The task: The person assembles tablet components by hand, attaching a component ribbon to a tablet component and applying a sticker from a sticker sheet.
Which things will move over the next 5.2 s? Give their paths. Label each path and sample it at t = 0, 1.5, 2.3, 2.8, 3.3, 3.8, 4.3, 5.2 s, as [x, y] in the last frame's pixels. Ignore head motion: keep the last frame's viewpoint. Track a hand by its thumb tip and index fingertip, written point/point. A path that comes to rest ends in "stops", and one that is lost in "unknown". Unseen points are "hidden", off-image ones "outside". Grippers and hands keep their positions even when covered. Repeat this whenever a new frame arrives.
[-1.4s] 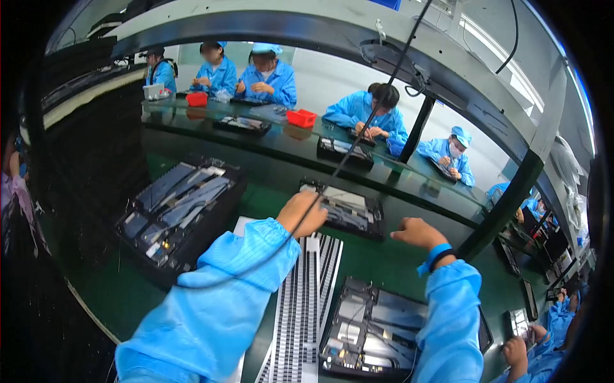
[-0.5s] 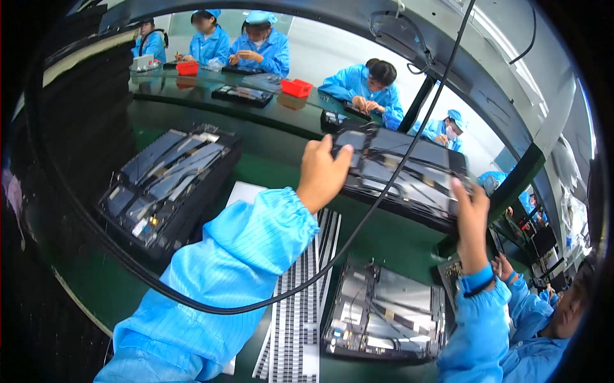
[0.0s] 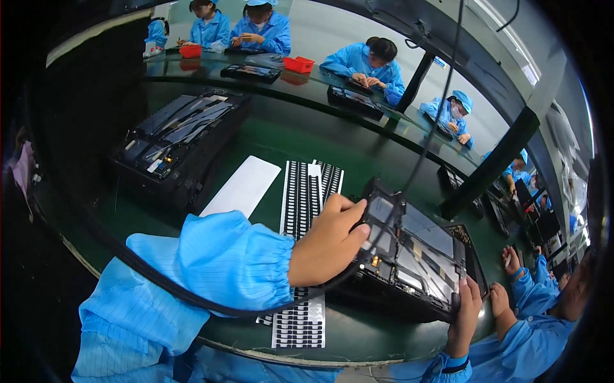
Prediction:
open tablet assembly in black tray: [411, 251] [400, 260] stops
left hand: [365, 229]/[364, 203] [209, 297]/[241, 287] [298, 312]/[308, 305] [357, 309]/[370, 307] [362, 318]/[376, 306] [371, 320]/[386, 307] [375, 322]/[389, 309] [382, 317]/[384, 307]
right hand: [464, 281]/[462, 273] [400, 349]/[402, 348] [422, 311]/[420, 312] [412, 307]/[412, 308] [413, 308]/[415, 308] [413, 313]/[417, 312] [416, 312]/[421, 309] [408, 316]/[418, 307]

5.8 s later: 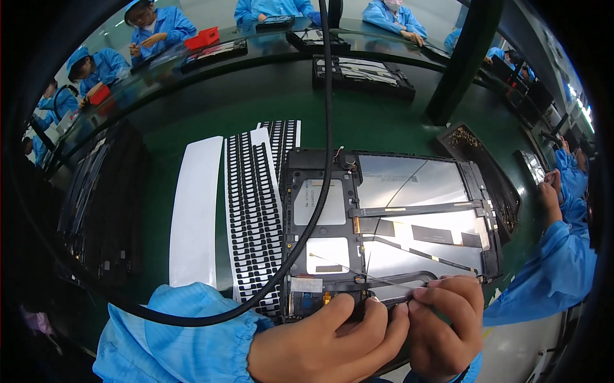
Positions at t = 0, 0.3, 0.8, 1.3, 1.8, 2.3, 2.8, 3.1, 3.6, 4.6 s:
open tablet assembly in black tray: [386, 228] [386, 228] [386, 228] [386, 228] [386, 228] [386, 228] [386, 228] [386, 228] [386, 228] [398, 187]
left hand: [390, 343]/[398, 321] [372, 339]/[385, 321] [281, 357]/[294, 333] [281, 356]/[300, 332] [415, 345]/[432, 319] [414, 338]/[428, 315] [432, 337]/[436, 316] [424, 339]/[426, 321] [447, 331]/[457, 304] [314, 215]/[267, 140]
right hand: [416, 315]/[423, 307] [416, 315]/[420, 306] [306, 358]/[313, 353] [313, 365]/[321, 363] [488, 289]/[488, 289] [483, 299]/[482, 293] [482, 301]/[489, 291] [468, 308]/[477, 294] [475, 300]/[481, 289] [512, 204]/[502, 181]

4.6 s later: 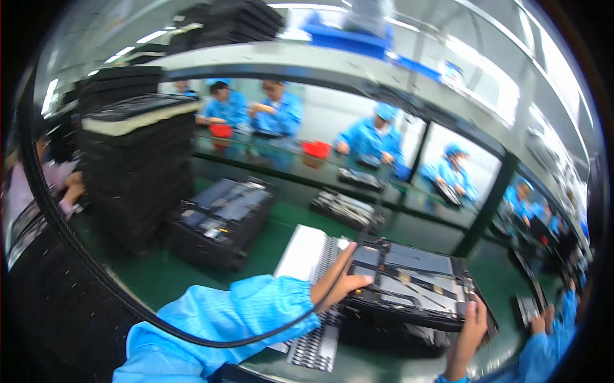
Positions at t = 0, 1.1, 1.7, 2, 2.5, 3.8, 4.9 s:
open tablet assembly in black tray: [408, 279] [229, 200] stops
open tablet assembly in black tray: [345, 209] [345, 209] [345, 209] [325, 207] [349, 184] [371, 290] [398, 321]
left hand: [372, 279]/[357, 245] [213, 227]/[191, 211] [335, 212]/[335, 207] [304, 194]/[288, 186] [324, 183]/[299, 176] [300, 297]/[296, 263] [355, 303]/[352, 274]
right hand: [471, 304]/[470, 294] [274, 171]/[277, 174] [380, 230]/[386, 223] [351, 219]/[363, 228] [391, 179]/[393, 189] [461, 325]/[460, 308] [482, 319]/[481, 312]

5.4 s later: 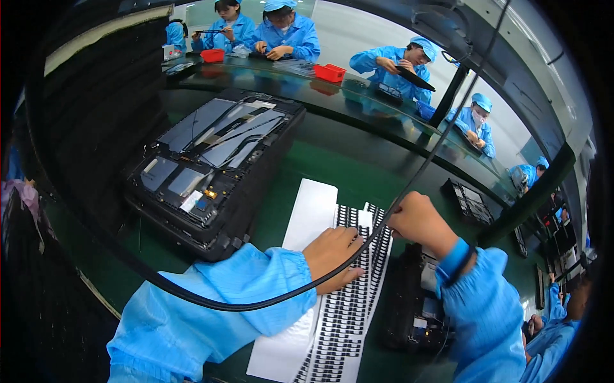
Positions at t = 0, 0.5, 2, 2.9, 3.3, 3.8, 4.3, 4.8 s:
left hand: [360, 272]/[361, 239] [361, 273]/[356, 240] [409, 349]/[428, 341] [433, 362]/[442, 349] [433, 369]/[443, 354] [325, 374]/[343, 360] [326, 363]/[348, 339] [443, 378]/[455, 364]
right hand: [392, 219]/[390, 217] [376, 224]/[379, 227] [454, 351]/[457, 349] [447, 362]/[457, 351] [451, 356]/[460, 348] outside/[386, 378] [352, 355]/[360, 357] [491, 351]/[489, 351]

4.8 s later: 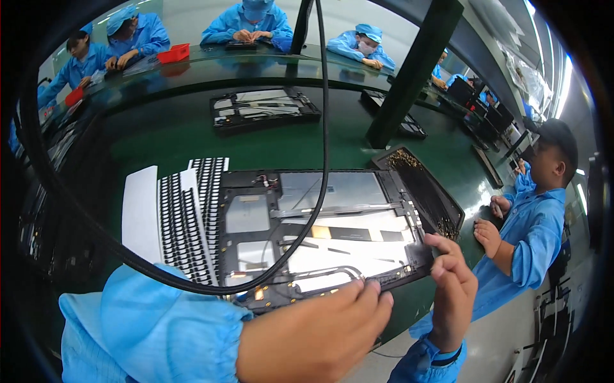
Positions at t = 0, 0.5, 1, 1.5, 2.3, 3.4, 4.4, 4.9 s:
open tablet assembly in black tray: [321, 232] [321, 232] [321, 232] [321, 232] [321, 232] [321, 232] [319, 185] [85, 97]
left hand: [353, 344]/[370, 318] [365, 319]/[367, 299] [381, 332]/[389, 301] [388, 325]/[398, 293] [392, 321]/[401, 287] [368, 310]/[390, 283] [229, 191]/[213, 142] [19, 167]/[25, 158]
right hand: [438, 276]/[436, 277] [421, 283]/[417, 282] [420, 282]/[417, 281] [417, 290]/[423, 281] [417, 280]/[422, 272] [404, 283]/[409, 274] [425, 215]/[425, 200] [138, 1]/[135, 7]

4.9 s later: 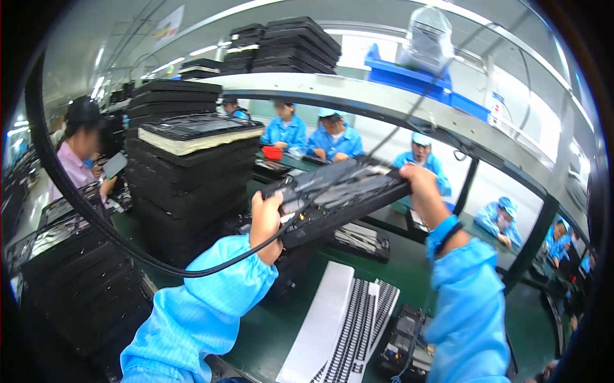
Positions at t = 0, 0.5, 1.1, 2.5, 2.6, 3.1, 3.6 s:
open tablet assembly in black tray: [336, 194] [282, 226] [279, 222] [298, 221] stops
open tablet assembly in black tray: [361, 240] [361, 240] [361, 236] [380, 248] [382, 239] [399, 213] [400, 209]
open tablet assembly in black tray: [463, 278] [463, 278] [463, 278] [463, 278] [463, 278] [432, 274] [416, 272]
left hand: [281, 192]/[275, 187] [257, 245]/[219, 224] [291, 280]/[237, 230] [356, 234]/[338, 227] [355, 230]/[344, 233] [355, 217]/[356, 217] [353, 215]/[356, 215]
right hand: [401, 169]/[397, 170] [333, 198]/[333, 197] [343, 251]/[347, 244] [401, 245]/[410, 253] [409, 234]/[417, 241] [433, 283]/[438, 286] [423, 277]/[424, 276]

